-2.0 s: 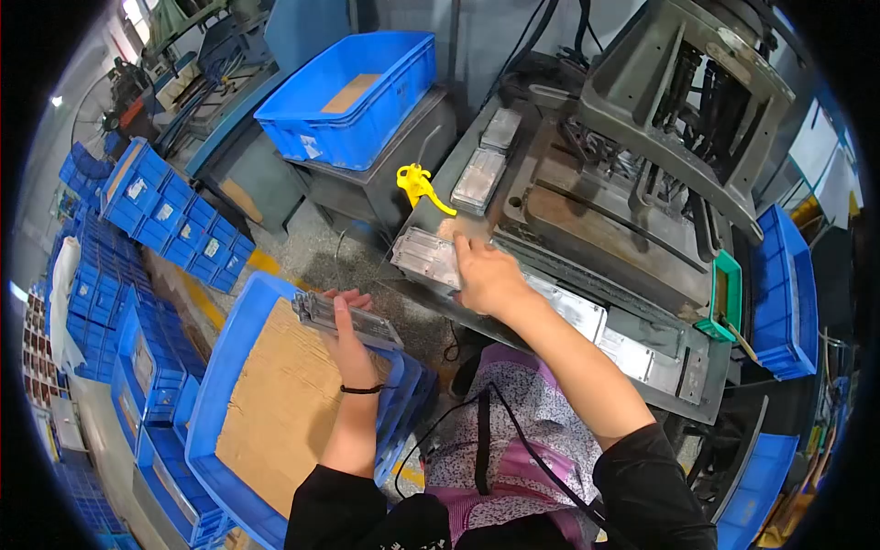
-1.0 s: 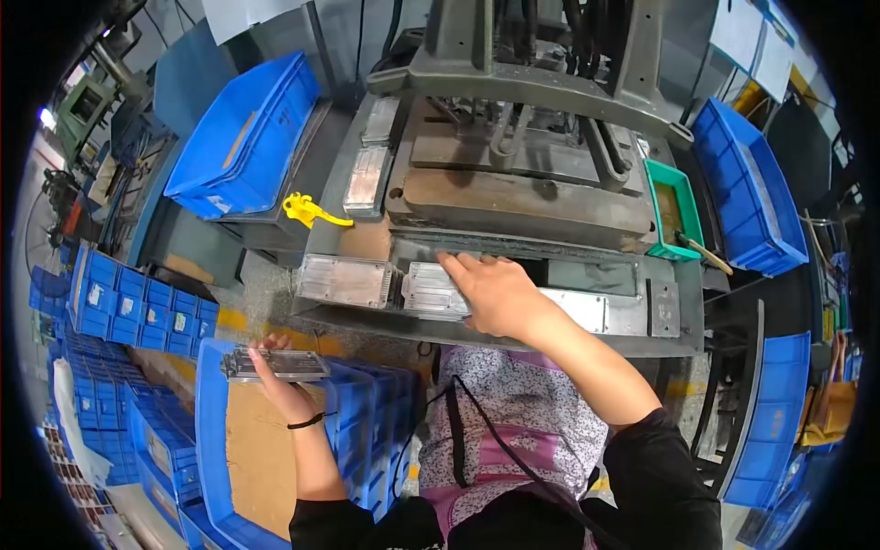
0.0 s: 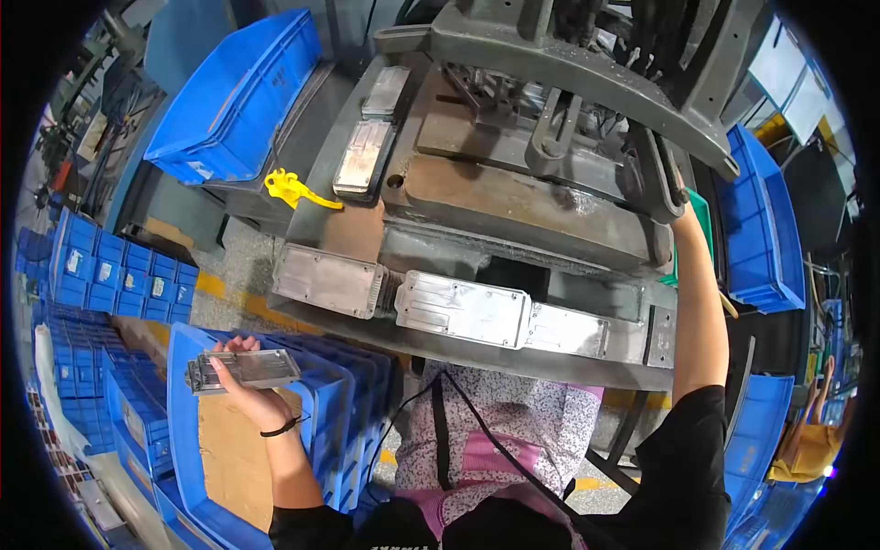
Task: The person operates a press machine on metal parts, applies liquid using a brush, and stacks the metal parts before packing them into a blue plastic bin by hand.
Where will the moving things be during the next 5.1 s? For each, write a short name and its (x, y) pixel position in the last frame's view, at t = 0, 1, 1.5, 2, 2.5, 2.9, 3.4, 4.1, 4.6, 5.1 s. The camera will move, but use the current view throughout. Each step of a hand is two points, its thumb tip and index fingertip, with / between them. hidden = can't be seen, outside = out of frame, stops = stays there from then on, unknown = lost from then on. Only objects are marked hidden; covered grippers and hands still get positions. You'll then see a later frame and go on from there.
silver metal plate: (243, 370) (245, 371) (284, 406) (391, 416) (413, 377) (342, 386) (263, 408) (266, 402) (277, 404) (500, 460)
silver metal plate: hidden (679, 190) (568, 330) stops
silver metal plate: hidden hidden hidden hidden (509, 395) (612, 299) (669, 173) hidden hidden hidden
left hand: (210, 363)/(224, 338) (206, 364)/(225, 341) (231, 420)/(240, 368) (318, 424)/(365, 356) (455, 398)/(500, 321) (301, 397)/(321, 316) (237, 396)/(249, 369) (251, 387)/(256, 364) (262, 396)/(263, 365) (507, 473)/(503, 461)
right hand: (633, 168)/(640, 138) (678, 206)/(682, 162) (595, 356)/(594, 314) (594, 361)/(590, 312) (551, 460)/(575, 375) (650, 359)/(671, 302) (678, 204)/(691, 174) (657, 172)/(663, 153) (616, 158)/(617, 122) (520, 472)/(507, 410)

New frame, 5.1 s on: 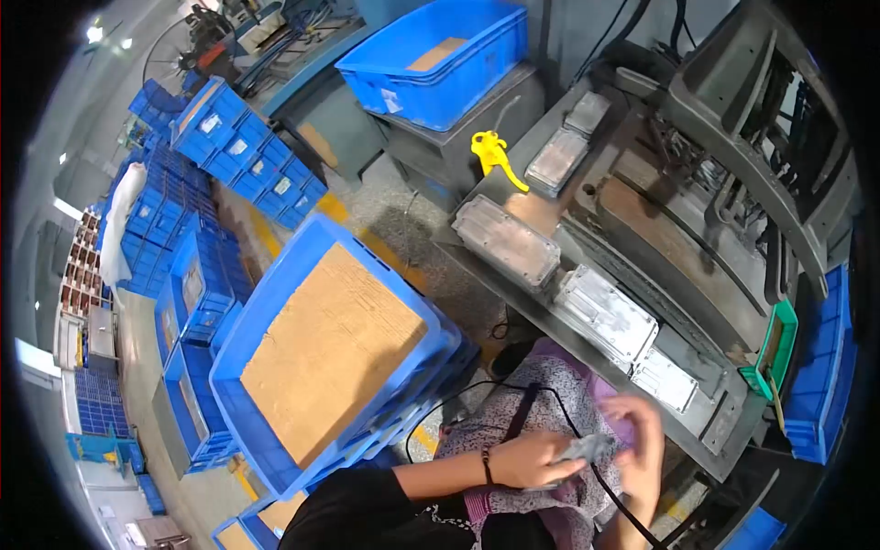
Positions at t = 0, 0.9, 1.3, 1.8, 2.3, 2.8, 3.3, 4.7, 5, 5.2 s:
silver metal plate: (584, 451) (626, 435) (609, 437) (603, 441) (580, 432) (568, 424) (568, 421) (513, 451) (564, 453) (601, 465)
brown cardboard sheet: (330, 351) (319, 340) (314, 347) (314, 350) (211, 400) outside (295, 537) (292, 522) (292, 522) hidden
left hand: (577, 469)/(572, 461) (389, 311)/(392, 296) (389, 316)/(395, 302) (395, 310)/(388, 303) (161, 423)/(159, 407) outside (309, 518)/(300, 516) (312, 509)/(318, 506) (345, 502)/(346, 501) (414, 473)/(423, 476)
right hand: (615, 455)/(618, 404) (677, 434)/(674, 425) (660, 427)/(655, 421) (652, 429)/(646, 425) (626, 404)/(622, 394) (602, 381)/(597, 370) (599, 384)/(598, 375) (536, 413)/(539, 404) (557, 434)/(565, 418) (594, 449)/(602, 432)

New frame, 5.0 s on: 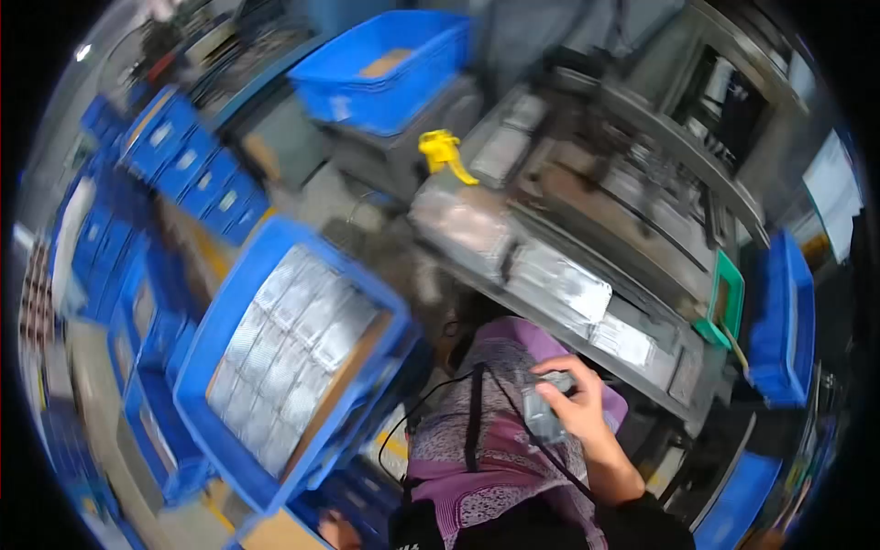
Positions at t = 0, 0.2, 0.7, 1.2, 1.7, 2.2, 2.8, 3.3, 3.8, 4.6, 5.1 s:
silver metal plate: (546, 404) (585, 403) (522, 349) (426, 278) (428, 276) (418, 274) (534, 301) (561, 321) (605, 328) (720, 234) hidden
silver metal plate: hidden hidden hidden hidden hidden (717, 240) (617, 340) stops
left hand: (329, 513)/(330, 512) (399, 461)/(408, 463) (511, 347)/(532, 311) (409, 290)/(415, 251) (410, 289)/(417, 248) (407, 287)/(409, 250) (557, 316)/(547, 273) (532, 290)/(572, 282) (619, 359)/(609, 297) (312, 311)/(292, 299) (312, 308)/(289, 292)
right hand: (536, 387)/(540, 372) (576, 389)/(579, 372) (677, 309)/(676, 299) (701, 223)/(709, 204) (702, 219)/(707, 209) (710, 243)/(719, 218) (646, 361)/(648, 323) (640, 362)/(648, 322) (625, 381)/(648, 323) (723, 255)/(731, 236) (715, 245)/(720, 222)

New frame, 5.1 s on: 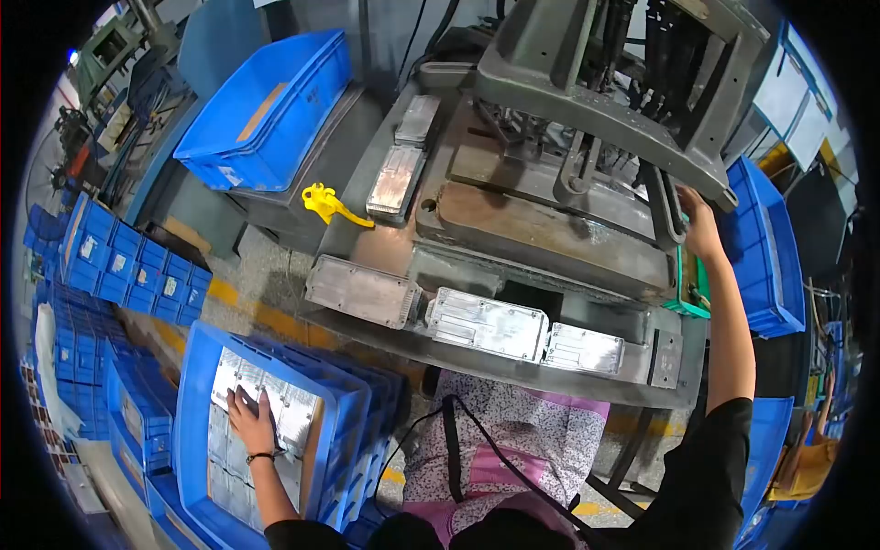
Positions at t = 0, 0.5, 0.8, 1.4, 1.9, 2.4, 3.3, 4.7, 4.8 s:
stack of silver metal plates: (267, 396) (267, 396) (267, 396) (268, 404) (266, 415) (285, 420) (315, 417) (277, 413) (278, 410)
left hand: (262, 398)/(237, 389) (230, 392)/(213, 390) (221, 400)/(210, 396) (246, 392)/(235, 385) (251, 389)/(247, 381) (282, 396)/(259, 379) (324, 415)/(307, 392) (224, 396)/(269, 357) (225, 396)/(270, 358)
right hand: (672, 212)/(672, 184) (666, 176)/(650, 166) (658, 207)/(658, 193) (731, 332)/(734, 316) (699, 360)/(702, 344) (656, 364)/(656, 355) (664, 367)/(666, 357) (636, 184)/(637, 169) (637, 183)/(637, 167)

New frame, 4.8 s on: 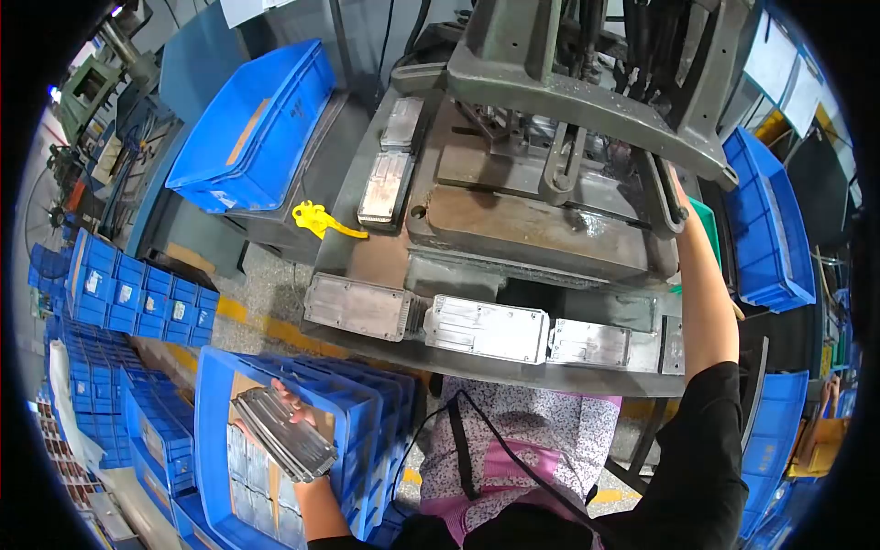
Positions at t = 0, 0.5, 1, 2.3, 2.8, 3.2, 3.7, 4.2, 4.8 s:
stack of silver metal plates: (283, 433) (284, 435) (281, 438) (451, 415) (453, 413) (439, 404) (450, 358) (452, 401) (464, 421)
silver metal plate: hidden hidden hidden (462, 428) (472, 422) (530, 413) (523, 458) (504, 469) (486, 437)
left hand: (237, 419)/(277, 378) (235, 419)/(272, 380) (233, 426)/(271, 384) (392, 378)/(480, 362) (395, 378)/(486, 347) (379, 375)/(453, 353) (403, 371)/(414, 331) (412, 386)/(435, 357) (449, 380)/(478, 383)
right hand: (632, 166)/(631, 149) (649, 159)/(645, 151) (652, 185)/(656, 154) (612, 374)/(613, 337) (513, 460)/(521, 444) (568, 439)/(572, 434) (559, 458)/(550, 459) (539, 466)/(529, 466) (533, 453)/(523, 428)

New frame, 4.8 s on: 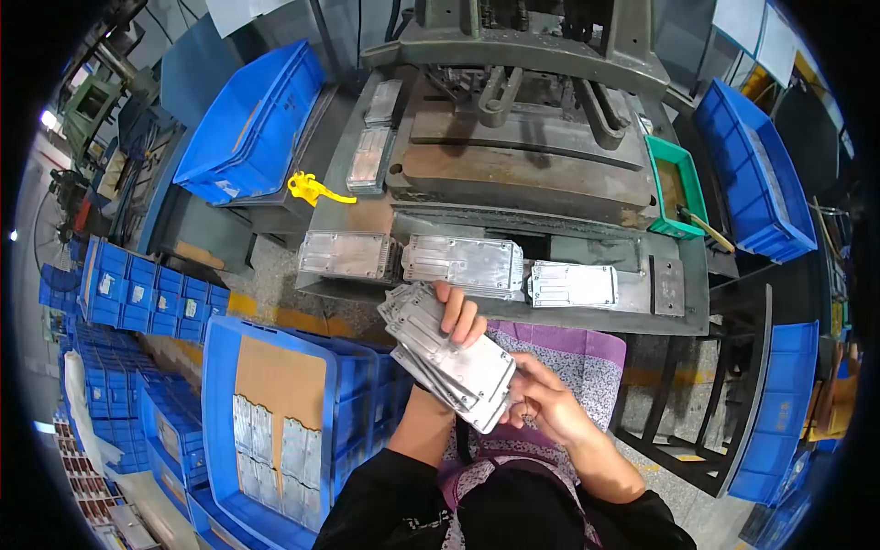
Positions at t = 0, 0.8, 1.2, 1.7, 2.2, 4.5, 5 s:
stack of silver metal plates: (445, 356) (485, 322) (457, 330) (255, 335) (267, 337) hidden hidden
silver metal plate: hidden (496, 318) (474, 318) (627, 183) (644, 130) hidden hidden
left hand: (417, 297)/(444, 297) (452, 317)/(508, 267) (497, 362)/(483, 287) (270, 329)/(244, 303) (280, 325)/(254, 309) unknown
right hand: (514, 383)/(504, 360) (488, 394)/(490, 323) (500, 387)/(506, 307) (646, 231)/(671, 192) (647, 141)/(645, 116) unknown

